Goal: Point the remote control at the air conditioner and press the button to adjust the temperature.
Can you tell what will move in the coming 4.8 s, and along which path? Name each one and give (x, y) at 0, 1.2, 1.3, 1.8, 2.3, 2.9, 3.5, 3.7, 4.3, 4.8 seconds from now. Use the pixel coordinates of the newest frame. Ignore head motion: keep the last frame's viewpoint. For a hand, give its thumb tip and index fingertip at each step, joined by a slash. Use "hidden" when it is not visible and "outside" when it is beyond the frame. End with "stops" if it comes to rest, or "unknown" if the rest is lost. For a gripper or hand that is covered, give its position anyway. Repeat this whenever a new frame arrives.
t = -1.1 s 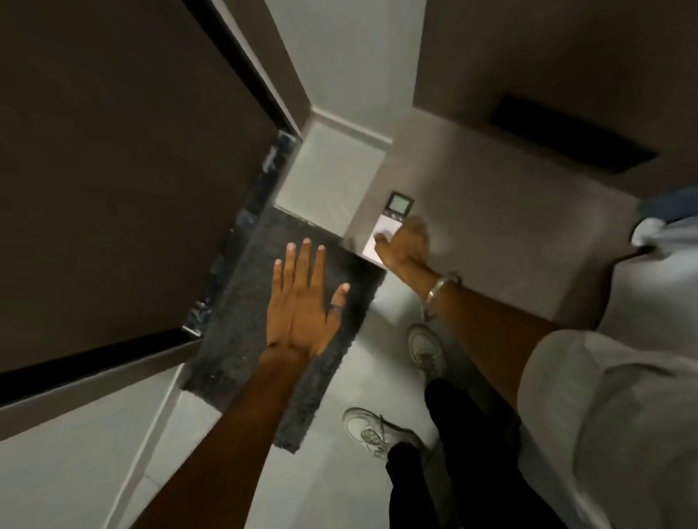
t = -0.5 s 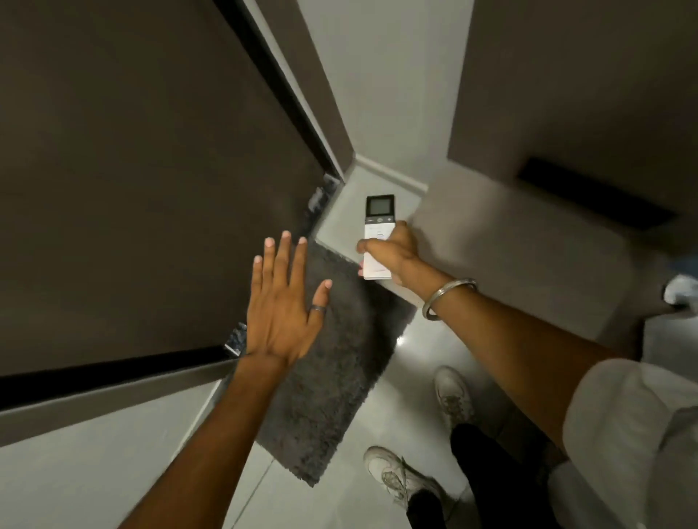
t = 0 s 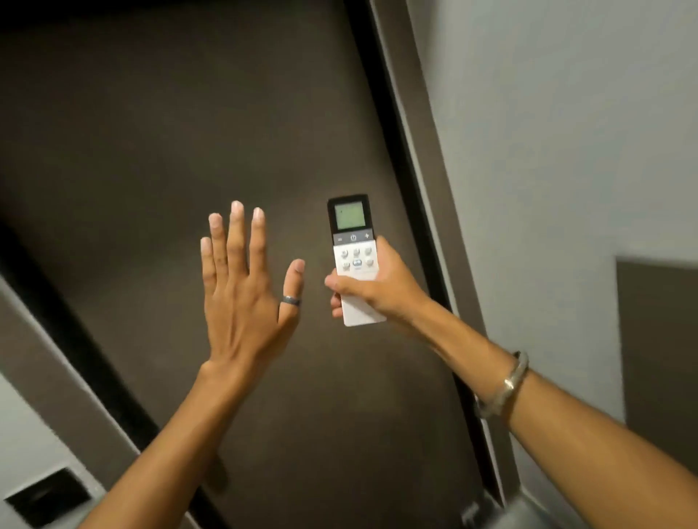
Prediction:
white air conditioner remote control: (356, 260) (101, 70) (91, 63) (63, 41) (45, 28) (52, 33) (49, 32) (51, 31) (52, 31) (65, 42)
left hand: (288, 260)/(244, 209) outside outside outside outside outside outside outside outside outside
right hand: (326, 285)/(345, 255) (65, 45)/(76, 55) (55, 37)/(67, 50) (18, 7)/(34, 22) outside/(21, 6) outside/(26, 0) outside/(34, 6) outside/(44, 37) outside/(39, 35) outside/(43, 41)

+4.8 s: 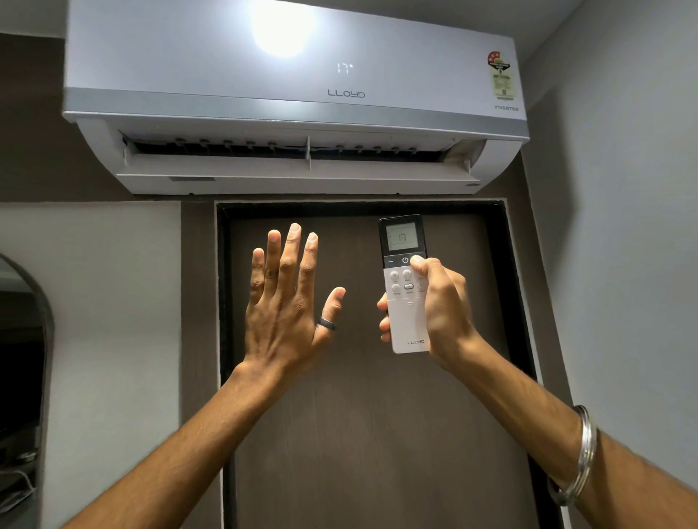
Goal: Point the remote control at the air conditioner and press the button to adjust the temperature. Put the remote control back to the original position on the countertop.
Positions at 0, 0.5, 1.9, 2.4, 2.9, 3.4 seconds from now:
white air conditioner remote control: (407, 284) (407, 284) (422, 300) outside outside outside
left hand: (337, 285)/(304, 233) (336, 286)/(304, 235) (352, 305)/(322, 257) outside outside outside
right hand: (416, 258)/(395, 280) (415, 260)/(393, 280) (395, 289)/(408, 290) outside outside outside

